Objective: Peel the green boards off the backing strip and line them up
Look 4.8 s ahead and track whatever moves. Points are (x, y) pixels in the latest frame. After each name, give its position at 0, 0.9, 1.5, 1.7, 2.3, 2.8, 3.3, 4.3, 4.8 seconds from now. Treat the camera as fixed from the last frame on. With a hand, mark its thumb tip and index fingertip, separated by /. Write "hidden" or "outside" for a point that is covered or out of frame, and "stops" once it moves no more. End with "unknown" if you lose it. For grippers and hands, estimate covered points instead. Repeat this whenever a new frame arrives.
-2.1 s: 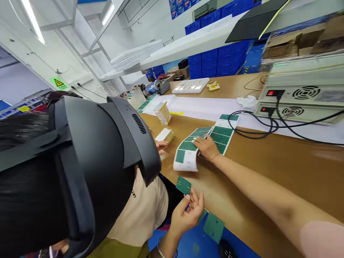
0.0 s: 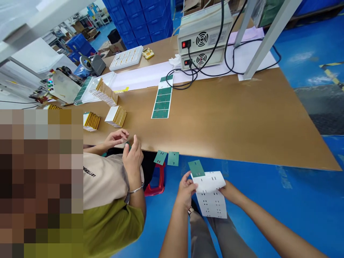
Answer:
white backing strip with green boards: (210, 189) (226, 219) (204, 142) (203, 139) (203, 135) (205, 137) (211, 150) (217, 160) (226, 164)
small green board: (197, 168) (205, 206) (203, 167) (204, 166) (206, 162) (205, 162) (210, 175) (218, 189) (234, 199)
wide green board: hidden (223, 187) (205, 149) (206, 148) (206, 145) (207, 145) (213, 158) (220, 169) (237, 180)
wide green board: hidden hidden (203, 137) (203, 136) (203, 134) (204, 133) (208, 142) (214, 152) (225, 162)
small green board: hidden hidden (206, 124) (205, 123) (204, 121) (206, 120) (211, 128) (215, 138) hidden
small green board: hidden hidden (195, 126) (195, 125) (194, 123) (196, 122) (200, 129) (204, 138) hidden
left hand: (198, 184)/(190, 172) (201, 208)/(196, 179) (203, 163)/(202, 161) (204, 163)/(203, 160) (207, 159)/(207, 155) (204, 161)/(204, 158) (211, 175)/(207, 167) (219, 177)/(217, 171) (218, 156)/(212, 147)
right hand: (213, 187)/(208, 184) (249, 200)/(228, 193) (207, 160)/(202, 157) (206, 160)/(203, 159) (208, 155)/(206, 157) (210, 152)/(206, 153) (219, 144)/(216, 146) (204, 126)/(205, 130) (212, 141)/(210, 142)

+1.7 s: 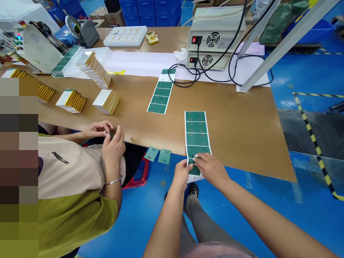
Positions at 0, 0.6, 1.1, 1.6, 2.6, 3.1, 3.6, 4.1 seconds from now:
white backing strip with green boards: (197, 142) (198, 138) (199, 141) (202, 153) (206, 164) (214, 168) (210, 157) (209, 163)
small green board: (194, 168) (197, 164) (196, 164) (198, 177) (204, 190) (217, 200) hidden hidden
wide green board: (198, 151) (199, 148) (200, 148) (202, 161) (208, 172) (222, 184) (217, 179) (215, 181)
wide green board: (197, 139) (198, 137) (199, 136) (201, 145) (205, 156) (214, 166) (212, 166) (210, 165)
small green board: (202, 128) (201, 125) (203, 124) (206, 133) (208, 143) hidden hidden hidden
small green board: (191, 128) (191, 125) (193, 124) (195, 132) (198, 141) hidden hidden hidden
left hand: (195, 165)/(194, 162) (198, 161)/(198, 158) (196, 163)/(195, 160) (199, 177)/(196, 169) (207, 180)/(204, 173) (209, 160)/(203, 151) (206, 149)/(203, 146) (207, 149)/(204, 144)
right hand: (197, 162)/(194, 161) (200, 158)/(196, 159) (202, 155)/(197, 155) (211, 149)/(207, 150) (199, 130)/(199, 134) (204, 145)/(202, 145) stops

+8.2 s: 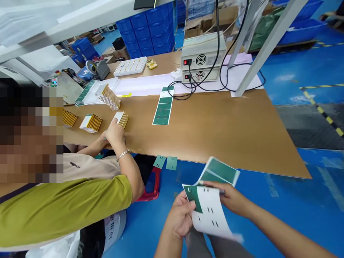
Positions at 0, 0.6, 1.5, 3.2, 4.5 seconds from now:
white backing strip with green boards: (212, 197) (200, 185) (211, 202) (220, 208) (221, 208)
small green board: (193, 198) (188, 165) stops
wide green board: hidden hidden (209, 197) (209, 167) (210, 168)
left hand: (196, 202)/(197, 190) (190, 160)/(189, 165) (208, 198)/(207, 190) (217, 180)/(211, 179) (217, 203)/(215, 197)
right hand: (214, 201)/(202, 187) (197, 179)/(193, 178) (211, 191)/(203, 184) (217, 192)/(214, 195) (225, 198)/(223, 203)

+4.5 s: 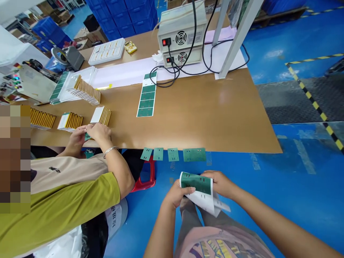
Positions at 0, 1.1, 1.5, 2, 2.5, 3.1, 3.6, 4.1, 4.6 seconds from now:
white backing strip with green boards: (200, 191) (228, 170) (227, 171) (227, 204) (198, 205) (169, 195) (153, 195) (136, 188) (131, 185)
wide green board: (196, 183) (221, 158) (218, 152) (221, 159) stops
small green board: hidden hidden hidden hidden hidden hidden (159, 191) (141, 179) (134, 164)
small green board: hidden hidden hidden hidden hidden hidden (145, 194) (127, 183) (122, 166)
left hand: (196, 189)/(196, 182) (224, 157)/(221, 156) (224, 150)/(219, 151) unknown
right hand: (204, 182)/(202, 187) (234, 157)/(233, 165) (231, 151)/(232, 161) (231, 197)/(229, 206) (203, 202)/(198, 199) (188, 190)/(169, 177) (155, 194)/(154, 168) (135, 178)/(141, 165) (133, 167)/(138, 171)

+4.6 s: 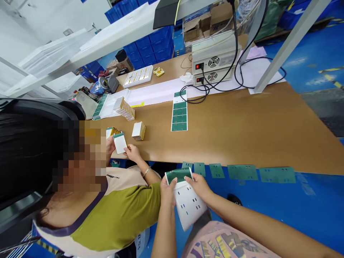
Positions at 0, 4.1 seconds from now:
white backing strip with green boards: (185, 197) (201, 204)
small green board: (184, 174) (176, 166)
small green board: (173, 176) (168, 167)
right hand: (184, 177)/(186, 182) (214, 196)/(202, 191)

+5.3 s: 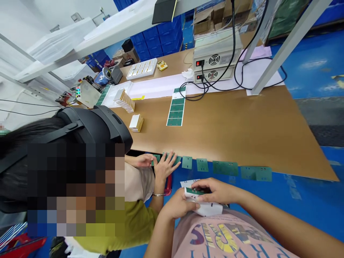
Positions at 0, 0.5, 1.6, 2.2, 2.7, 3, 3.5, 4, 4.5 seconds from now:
white backing strip with green boards: (200, 199) (200, 204) (179, 196) (179, 189) (255, 192) (305, 199) (261, 195) (192, 202) (172, 181)
left hand: (201, 209)/(205, 200) (196, 210)/(199, 196) (176, 188)/(178, 183) (176, 185)/(176, 181) (255, 184)/(251, 181) (308, 184)/(301, 180) (266, 193)/(259, 186) (182, 182)/(179, 180) (159, 174)/(156, 168)
right hand: (199, 201)/(189, 190) (204, 182)/(185, 178) (180, 193)/(181, 186) (180, 177)/(184, 181) (265, 189)/(266, 197) (310, 177)/(314, 188) (273, 194)/(263, 192) (192, 183)/(190, 187) (168, 163)/(168, 167)

